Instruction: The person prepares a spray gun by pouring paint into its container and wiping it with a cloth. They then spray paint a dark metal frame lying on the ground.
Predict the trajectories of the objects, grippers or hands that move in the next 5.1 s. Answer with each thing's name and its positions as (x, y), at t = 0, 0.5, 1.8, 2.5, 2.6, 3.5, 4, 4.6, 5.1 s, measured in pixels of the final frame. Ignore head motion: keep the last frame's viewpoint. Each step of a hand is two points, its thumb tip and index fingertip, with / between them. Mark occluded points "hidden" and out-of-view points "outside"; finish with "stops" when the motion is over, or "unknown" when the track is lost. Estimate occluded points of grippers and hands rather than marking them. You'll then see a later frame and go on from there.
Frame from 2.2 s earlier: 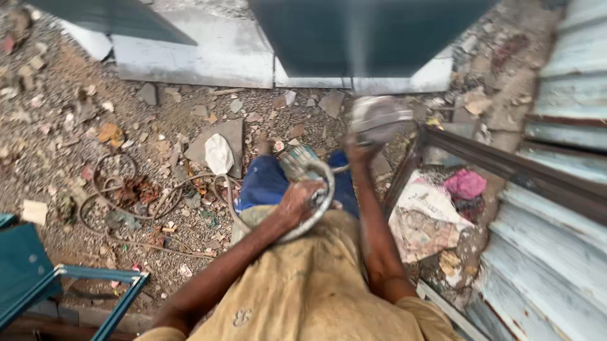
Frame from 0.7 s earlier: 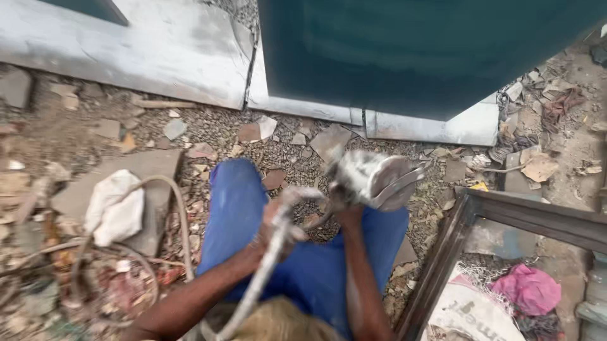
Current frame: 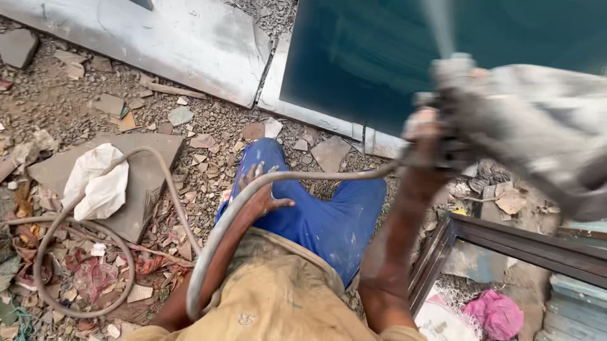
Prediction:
metal spray gun with paint cup: (507, 123) outside (586, 121) outside outside outside (450, 66) (606, 189) (472, 82)
long grey air hose: (237, 204) (300, 209) (264, 180) (306, 187) (306, 182) (301, 183) (207, 184) (294, 187) (227, 184)
left hand: (291, 205)/(273, 165) (278, 186)/(254, 161) (278, 176)/(255, 153) stops
right hand: (431, 113)/(451, 102) outside (514, 109)/(511, 109) (599, 174)/(597, 176) (589, 175)/(602, 183) (570, 174)/(587, 182) (380, 86)/(385, 79) (557, 170)/(563, 178) (408, 97)/(408, 98)

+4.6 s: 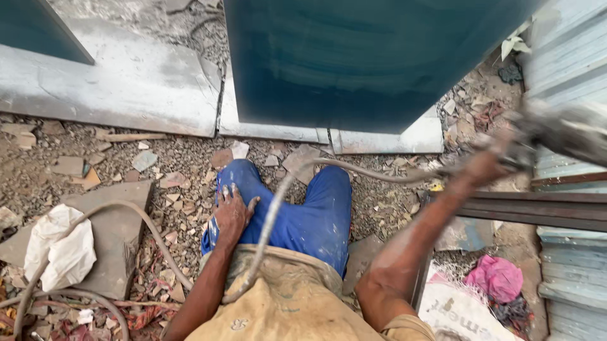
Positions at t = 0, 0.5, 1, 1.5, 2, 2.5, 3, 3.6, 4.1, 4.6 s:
metal spray gun with paint cup: (555, 134) (410, 67) (531, 131) (461, 103) (469, 114) (497, 131) (392, 114) (530, 167) (351, 111) (504, 156)
long grey air hose: (275, 204) (205, 217) (265, 199) (227, 216) (236, 206) (244, 211) (197, 216) (275, 214) (198, 233) (268, 209)
right hand: (508, 128)/(516, 134) (357, 93)/(357, 94) (474, 132)/(482, 138) (399, 119)/(399, 119) (414, 121)/(411, 122) (440, 132)/(430, 133) (344, 132)/(353, 119) (487, 158)/(485, 158) (326, 130)/(328, 125) (454, 153)/(455, 153)

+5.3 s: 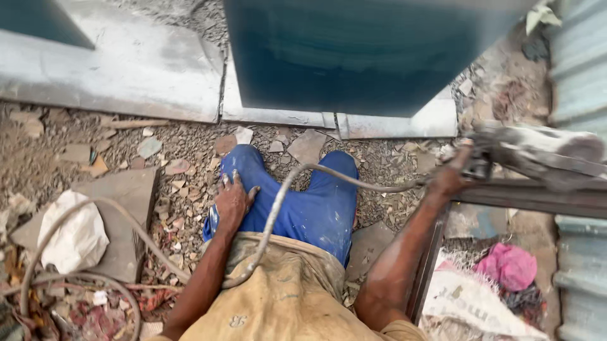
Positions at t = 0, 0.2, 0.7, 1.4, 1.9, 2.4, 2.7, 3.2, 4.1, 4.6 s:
metal spray gun with paint cup: (526, 154) (489, 143) (419, 131) (334, 134) (481, 144) (435, 125) (490, 148) (417, 130) (441, 148) (356, 126)
long grey air hose: (279, 199) (265, 194) (251, 201) (229, 218) (269, 206) (264, 213) (271, 208) (256, 215) (265, 227) (270, 232)
left hand: (261, 187)/(235, 168) (254, 187)/(235, 166) (260, 186)/(233, 165) (263, 188)/(236, 169) (263, 189)/(235, 169) (259, 185)/(237, 165) (264, 187)/(237, 166) (262, 188)/(235, 165) (277, 265)/(269, 213) (281, 288)/(278, 226)
right hand: (469, 142)/(475, 140) (433, 138)/(441, 140) (379, 133)/(383, 132) (318, 140)/(316, 141) (416, 148)/(430, 137) (388, 132)/(393, 129) (438, 148)/(452, 166) (377, 136)/(384, 130) (396, 150)/(406, 147) (322, 142)/(330, 136)

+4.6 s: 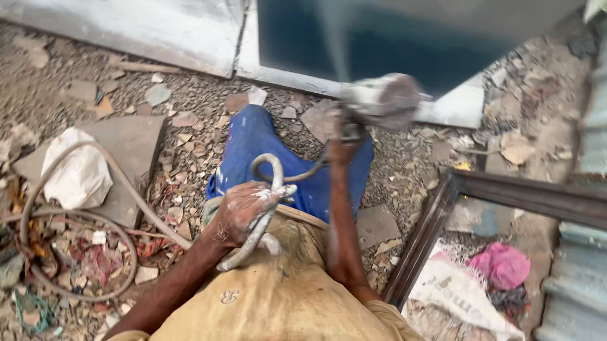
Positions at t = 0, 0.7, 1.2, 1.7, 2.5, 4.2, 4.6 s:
metal spray gun with paint cup: (375, 102) (465, 142) (454, 138) (364, 103) (362, 106) (401, 112) (419, 121)
long grey air hose: (273, 197) (295, 197) (305, 201) (309, 205) (306, 207) (316, 207) (316, 205)
left hand: (278, 252)/(281, 192) (289, 252)/(301, 200) (297, 226)/(311, 200) (306, 225)/(324, 198) (297, 235)/(318, 211) (306, 242)/(326, 212) (305, 242)/(324, 214)
right hand: (337, 114)/(346, 109) (420, 138)/(427, 139) (413, 132)/(422, 132) (331, 113)/(350, 107) (333, 115)/(337, 106) (367, 118)/(378, 114) (383, 122)/(387, 127)

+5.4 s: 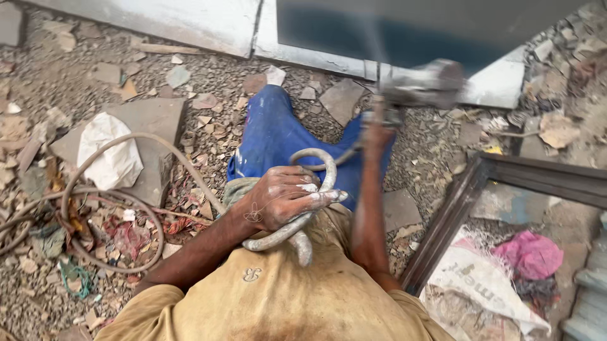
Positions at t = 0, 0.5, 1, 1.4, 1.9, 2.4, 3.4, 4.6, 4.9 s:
metal spray gun with paint cup: (415, 88) (432, 95) (491, 127) (582, 165) (433, 117) (383, 74) (384, 82) (401, 84) (407, 75)
long grey air hose: (326, 188) (323, 187) (319, 185) (307, 178) (289, 164) (286, 190) (299, 201) (314, 201) (309, 201)
left hand: (316, 220)/(334, 193) (309, 223)/(328, 191) (300, 227)/(318, 191) (306, 227)/(323, 176) (302, 177)/(301, 143) (274, 214)/(285, 195) (279, 224)/(302, 212) (300, 218)/(314, 206) (294, 218)/(311, 207)
right hand: (382, 100)/(390, 104) (402, 98)/(406, 110) (455, 120)/(460, 130) (538, 140)/(546, 147) (395, 123)/(409, 119) (352, 91)/(368, 83) (354, 93)/(364, 94) (364, 100)/(386, 99) (373, 93)/(385, 91)

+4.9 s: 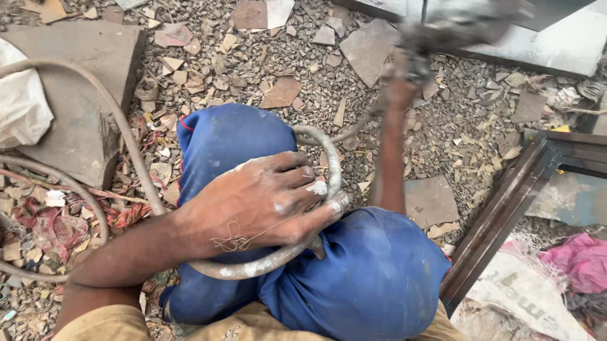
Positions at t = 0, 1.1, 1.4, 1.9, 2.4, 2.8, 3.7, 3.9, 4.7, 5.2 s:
metal spray gun with paint cup: (451, 28) (508, 54) (586, 123) (404, 7) (604, 113) outside (449, 12) (499, 16) (438, 42) hidden
long grey air hose: (334, 189) (342, 190) (350, 191) (333, 190) (347, 186) (333, 186) (337, 193) (337, 192) (297, 211) (91, 117)
left hand: (308, 216)/(336, 199) (309, 226)/(342, 200) (303, 223)/(337, 204) (313, 225)/(336, 201) (301, 223)/(334, 200) (311, 218)/(340, 197) (320, 223)/(340, 204) (316, 219)/(337, 204) (273, 235)/(304, 227) (99, 163)/(99, 125)
right hand: (402, 52)/(415, 52) (450, 71)/(469, 78) (529, 110)/(538, 121) (376, 34)/(389, 34) (535, 102)/(542, 121) (370, 31)/(380, 34) (394, 39)/(395, 40) (433, 51)/(441, 51) (388, 75)/(404, 52) unknown

